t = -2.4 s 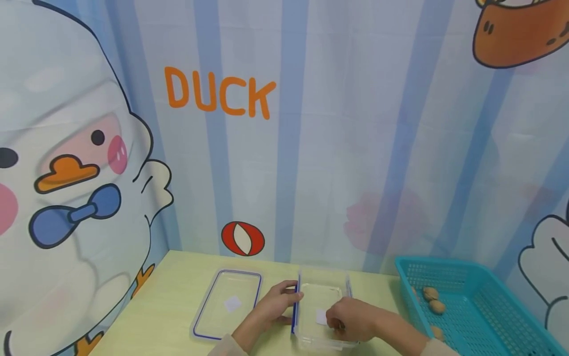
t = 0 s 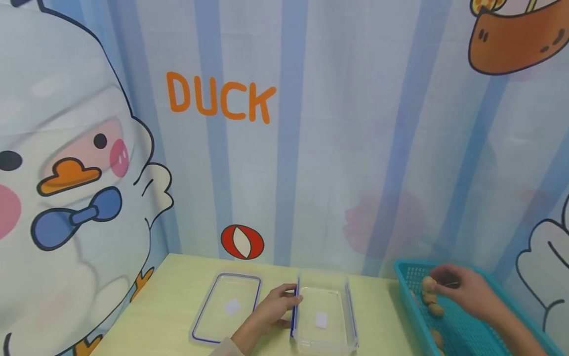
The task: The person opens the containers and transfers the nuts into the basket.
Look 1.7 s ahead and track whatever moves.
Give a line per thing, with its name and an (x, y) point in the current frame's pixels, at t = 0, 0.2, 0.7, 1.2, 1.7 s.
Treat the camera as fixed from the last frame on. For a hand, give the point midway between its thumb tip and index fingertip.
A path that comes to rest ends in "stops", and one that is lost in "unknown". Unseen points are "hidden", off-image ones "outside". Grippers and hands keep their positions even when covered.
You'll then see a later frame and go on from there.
brown walnut: (429, 284) (427, 286) (422, 295) (424, 299) (428, 296)
right hand: (416, 270) (414, 273) (409, 282) (410, 285) unknown

